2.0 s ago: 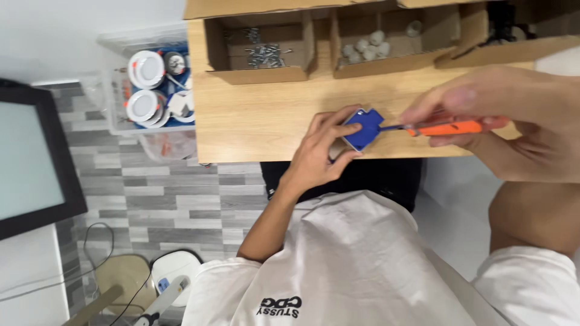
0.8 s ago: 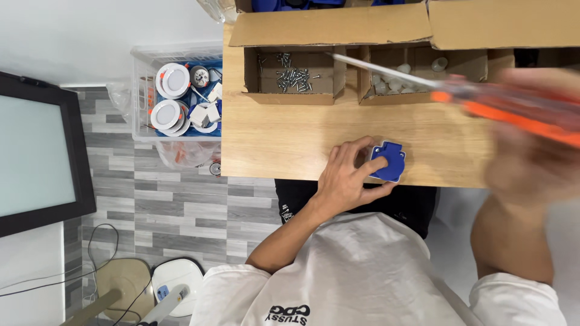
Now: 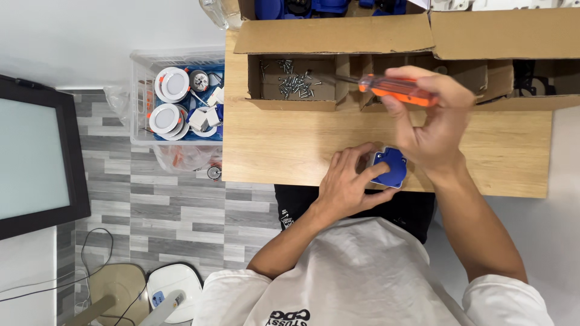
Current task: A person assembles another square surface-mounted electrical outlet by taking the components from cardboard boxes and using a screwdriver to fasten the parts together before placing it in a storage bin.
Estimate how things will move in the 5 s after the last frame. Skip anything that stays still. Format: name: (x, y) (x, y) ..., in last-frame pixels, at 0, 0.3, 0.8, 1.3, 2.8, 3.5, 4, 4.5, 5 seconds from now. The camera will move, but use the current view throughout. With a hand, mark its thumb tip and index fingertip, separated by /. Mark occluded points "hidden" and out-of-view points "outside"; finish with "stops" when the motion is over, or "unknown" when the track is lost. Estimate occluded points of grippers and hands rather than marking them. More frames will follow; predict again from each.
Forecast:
orange-handled screwdriver: (379, 86) (417, 106) (477, 161) (471, 186) (518, 202) (508, 189) (504, 199) stops
small silver screw: (308, 72) (311, 72) (334, 132) (335, 170) (400, 189) stops
left hand: (396, 186)/(389, 167) (396, 186)/(386, 162) (326, 158)/(319, 140) (343, 172)/(342, 164) (376, 188)/(395, 166) (385, 192)/(388, 155) stops
right hand: (384, 93)/(420, 81) (438, 117)/(486, 117) (539, 177)/(574, 168) (532, 199)/(573, 190) (566, 211)/(568, 180) (483, 203)/(541, 168) (514, 216)/(539, 171) (464, 210)/outside (480, 207)/(505, 173)

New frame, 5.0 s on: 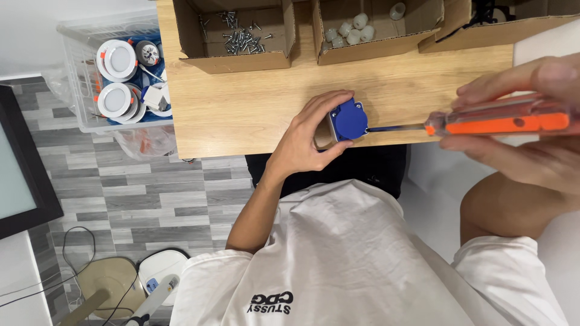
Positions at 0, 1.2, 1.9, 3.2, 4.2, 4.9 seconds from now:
orange-handled screwdriver: (469, 122) (468, 137) (471, 135) (464, 128) (470, 127) (460, 118)
right hand: (447, 139)/(472, 96) (483, 140)/(472, 119) (473, 151)/(514, 86) (419, 159)/(501, 89) (466, 146)/(509, 75) (461, 133)/(507, 75)

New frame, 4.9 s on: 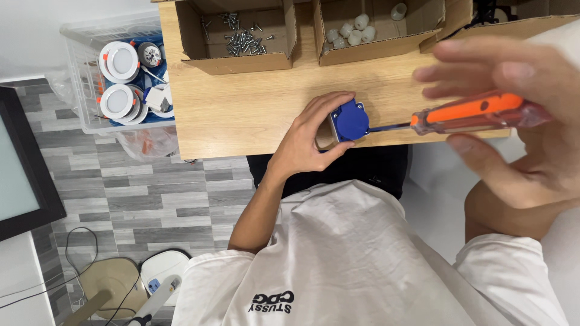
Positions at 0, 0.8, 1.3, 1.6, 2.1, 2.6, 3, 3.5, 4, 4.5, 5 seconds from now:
blue and white square outlet: (349, 122) (349, 121) (351, 121) (347, 122) (342, 119) (345, 114) (343, 112) (345, 115) (345, 120) stops
orange-handled screwdriver: (458, 116) (446, 130) (445, 118) (439, 109) (442, 95) (428, 49) (329, 6) outside (410, 46) (414, 128) (412, 144)
small silver screw: (368, 130) (368, 130) (369, 127) (368, 122) (358, 106) hidden hidden hidden hidden hidden hidden
small silver screw: hidden hidden hidden hidden hidden hidden hidden (237, 5) (254, 30) (284, 123) (294, 144)
left hand: (353, 141)/(352, 98) (353, 141)/(352, 97) (359, 146)/(352, 98) (361, 155)/(341, 97) (363, 133)/(340, 97) (364, 132)/(341, 93) (365, 128)/(339, 89) (365, 135)/(342, 92) (335, 132)/(315, 93) (297, 129)/(284, 112) (293, 146)/(287, 145)
right hand: (459, 131)/(503, 73) (388, 137)/(477, 106) (442, 127)/(475, 71) (422, 135)/(483, 55) (413, 105)/(427, 82) (483, 61)/(484, 22) (336, 20)/outside (363, 10)/outside (442, 61)/(515, 38) (454, 136)/(500, 122) (453, 150)/(484, 137)

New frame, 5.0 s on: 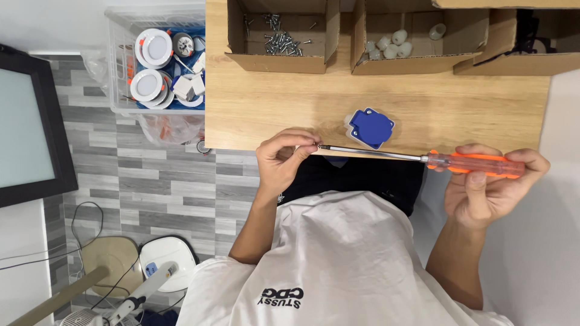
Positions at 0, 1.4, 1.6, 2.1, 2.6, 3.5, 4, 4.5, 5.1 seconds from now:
blue and white square outlet: (371, 128) (374, 129) (376, 135) (361, 131) (359, 132) (365, 123) stops
orange-handled screwdriver: (433, 160) (508, 173) (520, 168) (507, 129) (486, 100) (478, 85) (473, 75) (452, 61) (466, 84)
small silver screw: (318, 146) (360, 164) (377, 158) (380, 139) (381, 130) (399, 124) (412, 120) (393, 116) (409, 117)
left hand: (317, 147)/(312, 145) (380, 138)/(392, 135) (386, 138)/(400, 136) (360, 157)/(378, 116) (362, 151)/(368, 113) (373, 140)/(373, 103) stops
right hand: (475, 171)/(508, 163) outside/(554, 172) outside/(573, 152) outside/(548, 110) (503, 99)/(504, 90) unknown

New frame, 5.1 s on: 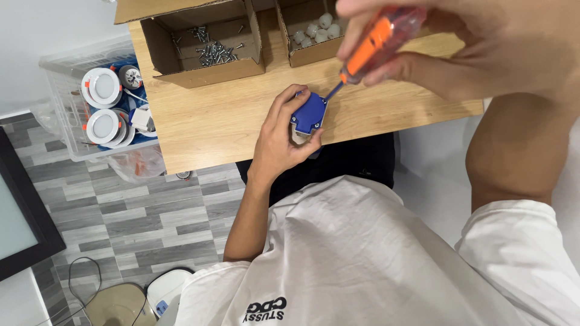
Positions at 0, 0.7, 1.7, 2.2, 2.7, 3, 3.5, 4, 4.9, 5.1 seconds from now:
orange-handled screwdriver: (364, 56) (362, 55) (369, 62) (368, 59) (367, 63) (371, 54) (367, 56) (365, 56) (357, 71) (354, 60)
right hand: (374, 80)/(341, 13) (346, 81)/(340, 12) (372, 81)/(339, 11) (329, 93)/(365, 9) (370, 84)/(358, 8) (326, 78)/(384, 35) (367, 76)/(348, 9) (322, 74)/(363, 3) (346, 91)/(342, 36) (332, 84)/(334, 22)

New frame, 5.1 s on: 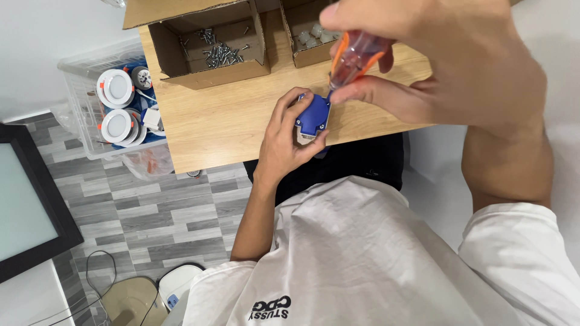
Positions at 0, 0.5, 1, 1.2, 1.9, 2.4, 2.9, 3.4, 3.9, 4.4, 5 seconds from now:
blue and white square outlet: (313, 117) (312, 120) (311, 119) (311, 119) (311, 118) (320, 121) (336, 135) (334, 136) (340, 137) (335, 137) (336, 144)
orange-handled screwdriver: (352, 62) (348, 68) (357, 58) (412, 39) (383, 85) stops
left hand: (327, 129)/(310, 97) (330, 130)/(308, 101) (330, 131)/(308, 102) (330, 132)/(308, 102) (334, 131)/(300, 91) (329, 140)/(307, 100) (329, 152)/(329, 123) (333, 152)/(321, 105) (337, 165)/(322, 116) (334, 162)/(321, 115) (330, 157)/(324, 113)
right hand: (330, 86)/(331, 24) (318, 88)/(344, 21) (335, 88)/(328, 63) (380, 70)/(367, 32) (359, 94)/(361, 78) (359, 100)/(362, 79) (352, 139)/(344, 100) (342, 164)/(349, 120) (361, 151)/(355, 109) (349, 169)/(353, 105) (348, 166)/(356, 113)

